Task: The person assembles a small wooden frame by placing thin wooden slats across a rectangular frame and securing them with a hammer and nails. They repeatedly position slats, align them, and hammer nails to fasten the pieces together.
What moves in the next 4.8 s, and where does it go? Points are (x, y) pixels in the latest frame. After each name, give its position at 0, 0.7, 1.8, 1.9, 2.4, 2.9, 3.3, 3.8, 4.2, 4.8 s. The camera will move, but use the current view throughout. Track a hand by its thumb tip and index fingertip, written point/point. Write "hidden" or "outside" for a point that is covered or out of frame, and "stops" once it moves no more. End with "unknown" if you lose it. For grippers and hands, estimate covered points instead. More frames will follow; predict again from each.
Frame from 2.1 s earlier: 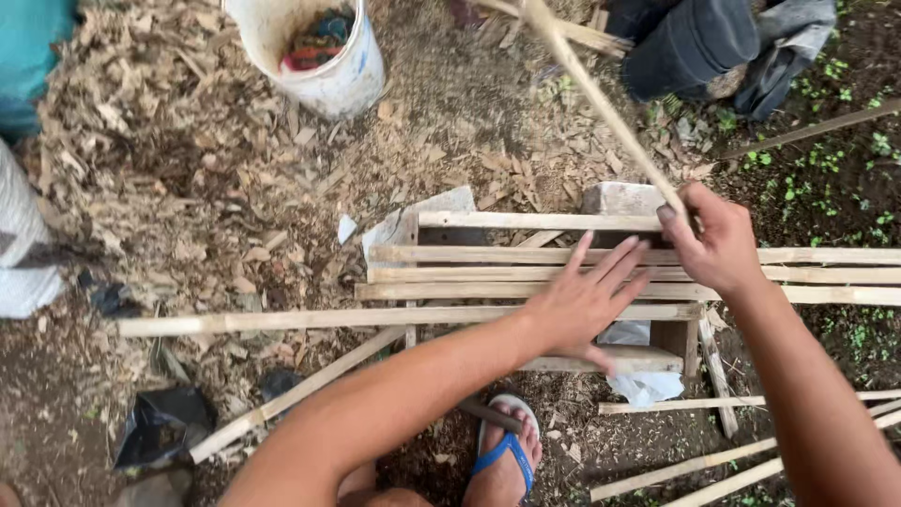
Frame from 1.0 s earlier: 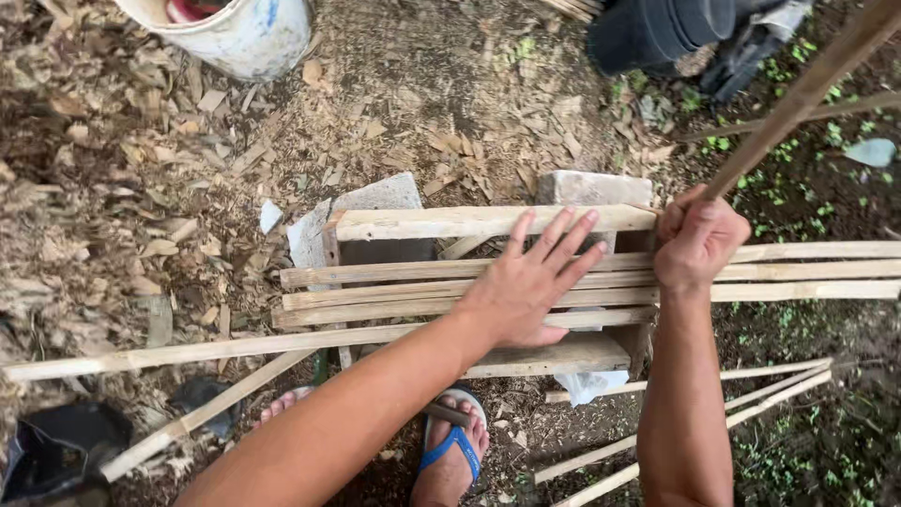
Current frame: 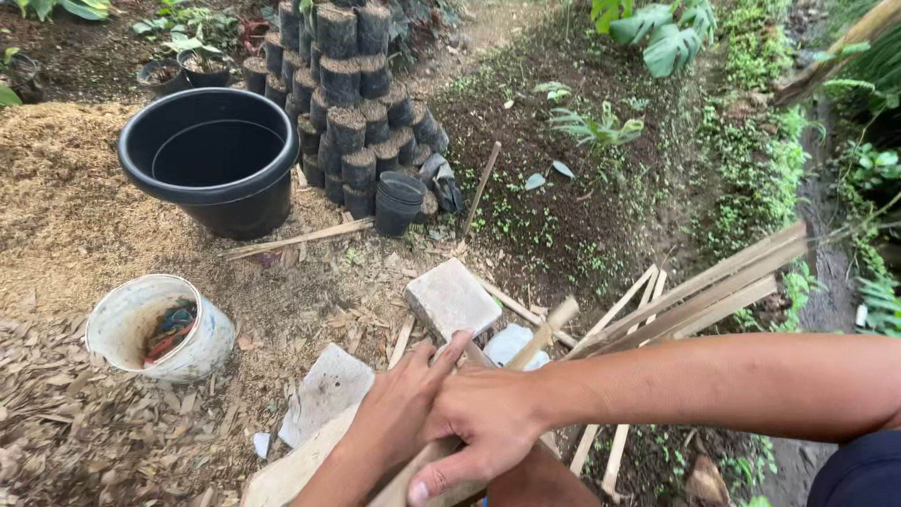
wooden frame with slats: (408, 458) (473, 409) (409, 422) (410, 427) (409, 434) (399, 442) (375, 421) (365, 393) (349, 401) (363, 383)
long bamboo slat: (486, 401) (273, 380) (531, 98) (542, 124) (526, 271) (528, 261) (416, 152) (390, 198) (361, 238) (399, 241)
left hand: (456, 417)/(459, 329) (430, 391)/(445, 347) (442, 313)/(428, 262) (443, 312)/(424, 256) (466, 308)/(438, 259) (463, 320)/(441, 261) (415, 294)/(410, 244) (403, 302)/(437, 282) (405, 317)/(426, 303) (403, 320)/(424, 298)
right hand: (429, 498)/(477, 450) (456, 393)/(459, 404) (494, 232)/(473, 257) (518, 224)/(488, 252) (636, 215)/(570, 241) (636, 208)/(569, 245) (473, 206)/(451, 211) (501, 333)/(495, 315) (484, 334)/(480, 326) (508, 325)/(509, 317)

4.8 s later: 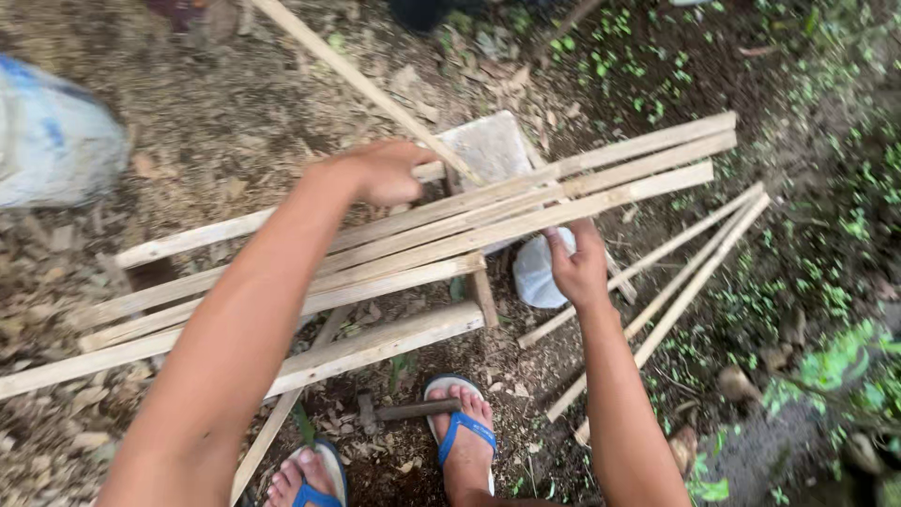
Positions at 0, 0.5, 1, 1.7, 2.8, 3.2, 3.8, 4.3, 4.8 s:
wooden frame with slats: (324, 275) (327, 273) (320, 268) (324, 262) (347, 246) (416, 248) (427, 242) (400, 279) (400, 279)
long bamboo slat: (408, 124) (436, 138) (427, 129) (341, 173) stops
white plastic bag: (542, 270) (554, 293) (560, 312) stops
left hand: (399, 196)/(440, 159) (413, 201)/(445, 169) (398, 181)/(430, 143) (353, 188)/(353, 162) (220, 337)/(212, 327) (303, 332)/(302, 337) (293, 361)/(269, 365) (250, 370)/(176, 350) (273, 367)/(220, 344)
right hand: (549, 230)/(555, 215) (570, 310)/(581, 296) (558, 284)/(575, 269) (582, 183)/(593, 175) (509, 245)/(517, 227) (557, 237)/(562, 222) (557, 227)/(572, 208) (408, 312)/(414, 273) (408, 309)/(416, 288)

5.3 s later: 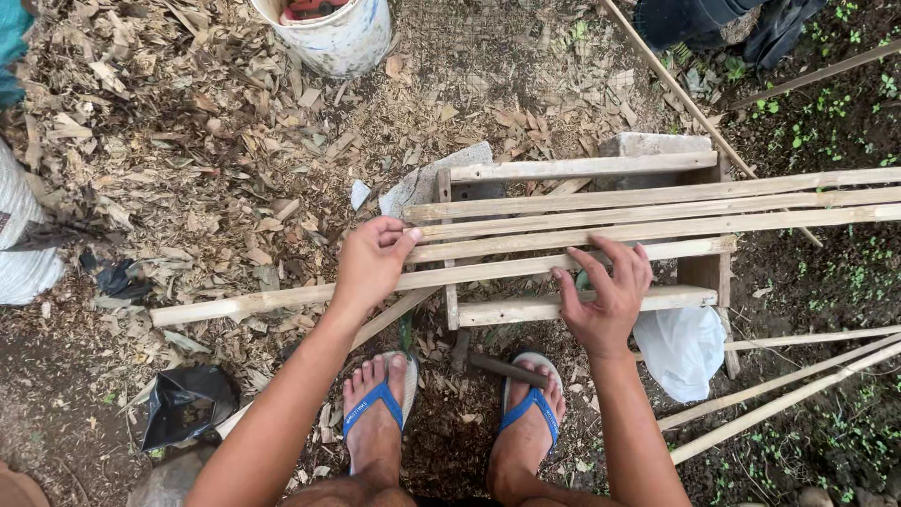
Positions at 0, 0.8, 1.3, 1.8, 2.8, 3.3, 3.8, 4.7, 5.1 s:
small nail: hidden hidden hidden hidden hidden hidden (667, 346) (619, 293) (527, 267)
left hand: (418, 233)/(409, 233) (396, 231)/(390, 223) (398, 234)/(388, 220) (404, 232)/(397, 224) (411, 231)/(400, 205) (410, 227)/(402, 211) (415, 225)/(410, 212) (417, 221)/(406, 206) (465, 257)/(464, 244)
right hand: (557, 269)/(573, 253) (640, 326)/(665, 310) (696, 364)/(697, 364) (665, 357)/(669, 345) (658, 328)/(666, 327) (665, 336)/(671, 329) (669, 345)/(674, 343) (622, 306)/(620, 299) (532, 286)/(528, 276)

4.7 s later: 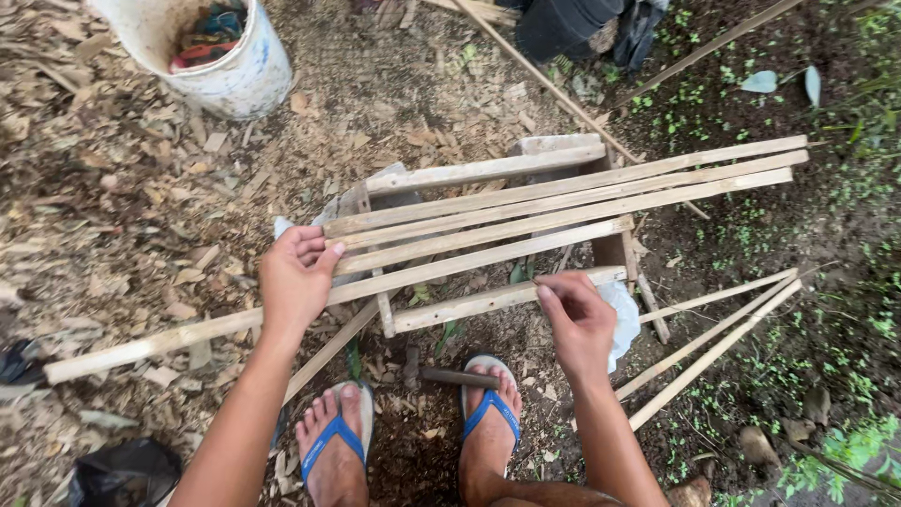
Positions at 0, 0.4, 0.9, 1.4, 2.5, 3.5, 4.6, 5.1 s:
hammer: (450, 376) (450, 376) (428, 372) (430, 375) (413, 237) (416, 243) (416, 246) (403, 246)
small nail: (539, 282) (451, 271) (368, 245) (371, 235) (379, 232) (379, 237) (380, 238) hidden
left hand: (341, 245)/(328, 232) (386, 271)/(383, 258) (364, 252)/(365, 245) (368, 240)/(366, 235) (372, 239)/(371, 234) (366, 242)/(366, 236) stops
right hand: (544, 294)/(541, 287) (455, 289)/(451, 279) (443, 380)/(453, 355) (441, 387)/(444, 369) (424, 256)/(422, 234) (426, 259)/(424, 232) (427, 260)/(423, 234) (427, 266)/(417, 234)

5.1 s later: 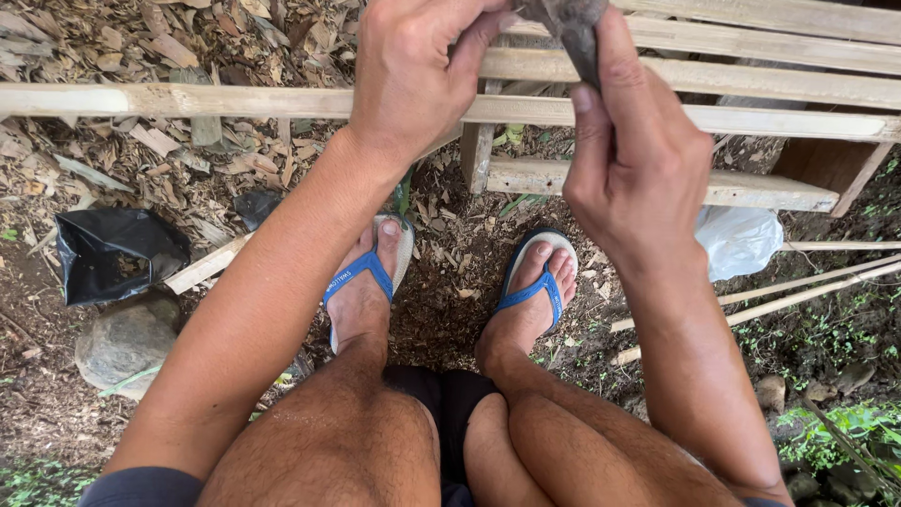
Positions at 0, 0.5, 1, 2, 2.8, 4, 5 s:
hammer: (580, 39) (578, 67) (574, 53) (643, 65) (688, 35) (568, 33) outside
right hand: (597, 94)/(622, 22) (601, 111)/(606, 49) (601, 89)/(625, 20) (632, 109)/(660, 32) (628, 96)/(659, 9) (603, 94)/(624, 18) (630, 35)/outside

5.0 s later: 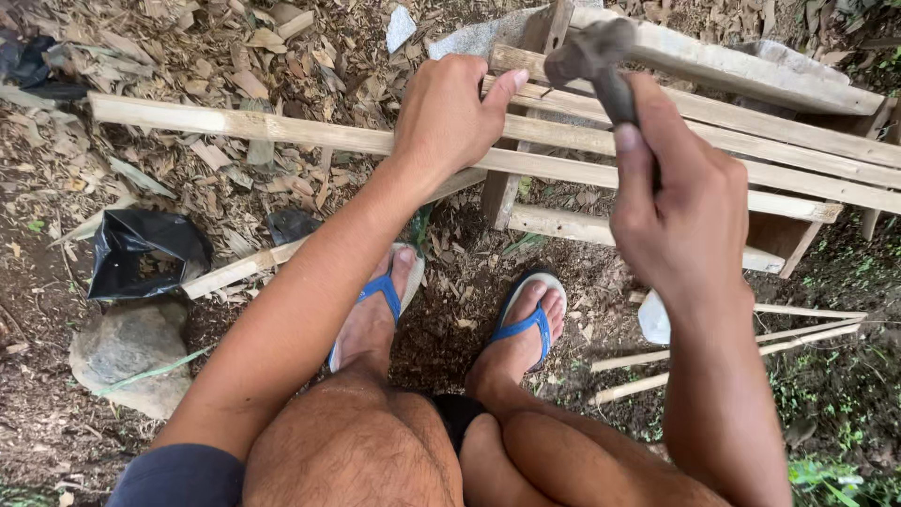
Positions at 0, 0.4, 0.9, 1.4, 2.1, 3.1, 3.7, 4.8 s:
hammer: (608, 87) (584, 75) (566, 82) (672, 114) (686, 119) (731, 132) (704, 98) (610, 117)
left hand: (517, 79)/(487, 115) (520, 79)/(500, 104) (520, 74)/(495, 93) (522, 77)/(489, 100) (523, 73)/(484, 105) (519, 79)/(490, 111) (520, 79)/(488, 111) (511, 71)/(478, 105)
right hand: (637, 133)/(645, 79) (620, 121)/(617, 61) (600, 125)/(588, 78) (642, 153)/(656, 97) (659, 167)/(694, 111) (649, 163)/(679, 105) (666, 169)/(697, 113) (590, 164)/(616, 108)

